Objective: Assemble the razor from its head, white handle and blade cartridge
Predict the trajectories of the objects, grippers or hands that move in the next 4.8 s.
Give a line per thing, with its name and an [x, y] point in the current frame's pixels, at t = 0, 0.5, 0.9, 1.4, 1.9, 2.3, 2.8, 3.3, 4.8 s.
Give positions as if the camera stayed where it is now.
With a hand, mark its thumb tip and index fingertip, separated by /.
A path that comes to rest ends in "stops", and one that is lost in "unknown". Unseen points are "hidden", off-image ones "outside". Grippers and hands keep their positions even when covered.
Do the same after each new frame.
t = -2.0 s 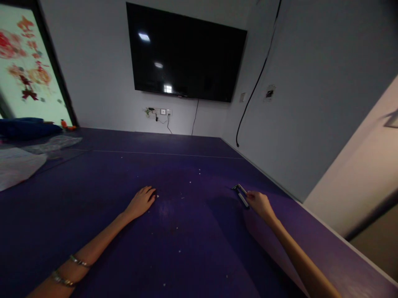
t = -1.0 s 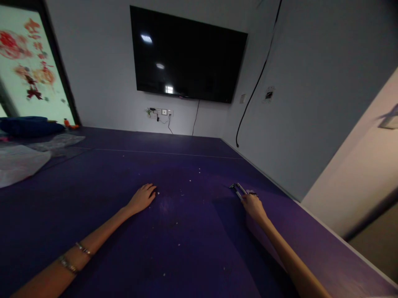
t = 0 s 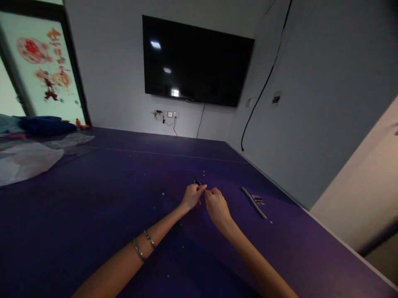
grey and black razor handle: [200, 187] [199, 194] [184, 198] [182, 199] [183, 196] stops
long white curved handle: [254, 204] [254, 204] [254, 204] [254, 204] [254, 202] [254, 202] [254, 203] [203, 197] [192, 195]
small black razor head: [196, 181] [196, 182] [184, 186] [183, 187] [184, 186] stops
left hand: [206, 185]/[203, 195] [200, 190]/[197, 198] [186, 195]/[180, 200] [186, 196]/[180, 199] [185, 194]/[182, 198] [185, 192]/[181, 196] [185, 196]/[181, 198] [185, 195]/[181, 198] [175, 184]/[174, 190]
right hand: [209, 196]/[205, 194] [204, 198]/[203, 199] [222, 202]/[218, 202] [235, 200]/[231, 203] [250, 201]/[256, 205] [251, 202]/[256, 206] [253, 204]/[256, 209] [202, 196]/[204, 201] [223, 198]/[219, 194]

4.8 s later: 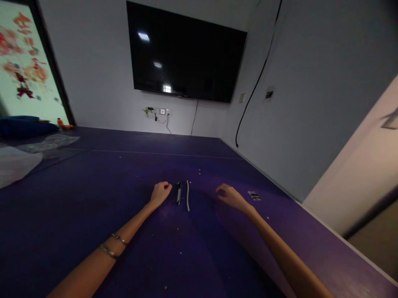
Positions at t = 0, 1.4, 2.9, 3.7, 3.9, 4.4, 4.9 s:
blade cartridge pack: [254, 196] [254, 194] [197, 192] stops
left hand: [170, 185]/[169, 192] [172, 186]/[170, 193] [173, 187]/[172, 194] [172, 186]/[170, 193] [168, 183]/[168, 189] [155, 184]/[151, 180] [155, 184]/[151, 180]
right hand: [220, 196]/[216, 193] [258, 199]/[249, 190] [200, 196]/[194, 188] [199, 192]/[198, 183] [209, 185]/[208, 180] [217, 189]/[215, 185] [218, 189]/[216, 185]

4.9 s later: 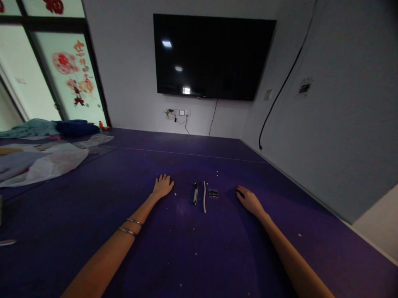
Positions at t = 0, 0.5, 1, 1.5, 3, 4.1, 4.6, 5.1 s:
grey and black razor handle: [195, 195] [195, 195] [195, 195] [195, 195] [191, 187] [181, 185] stops
small black razor head: [195, 184] [195, 184] [195, 184] [195, 184] [190, 176] [186, 179] stops
left hand: [173, 181]/[170, 177] [173, 181]/[170, 178] [174, 182]/[171, 178] [187, 182]/[187, 182] [194, 179]/[191, 184] [184, 176]/[188, 181] [186, 178]/[186, 183] [186, 179]/[186, 184]

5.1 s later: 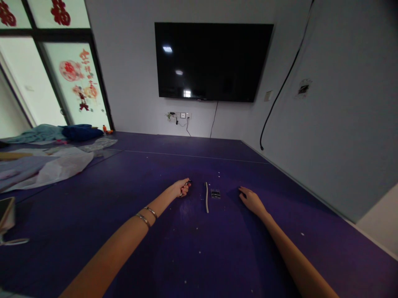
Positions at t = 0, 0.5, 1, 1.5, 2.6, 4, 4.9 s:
grey and black razor handle: [185, 187] [186, 187] [188, 182] [197, 180] [203, 181] [204, 175] [206, 178]
long white curved handle: [207, 197] [207, 197] [207, 197] [207, 197] [207, 197] [223, 163] [217, 172]
small black razor head: [189, 182] [181, 177] stops
left hand: [188, 180]/[188, 185] [188, 180]/[189, 185] [193, 171]/[195, 179] [200, 172]/[205, 174] [207, 179]/[205, 177] [209, 181]/[206, 179] [209, 182]/[207, 179]
right hand: [241, 194]/[238, 189] [241, 194]/[239, 189] [241, 194]/[238, 189] [241, 194]/[237, 189] [226, 186]/[228, 190] [235, 169]/[230, 165] [230, 173]/[225, 170]

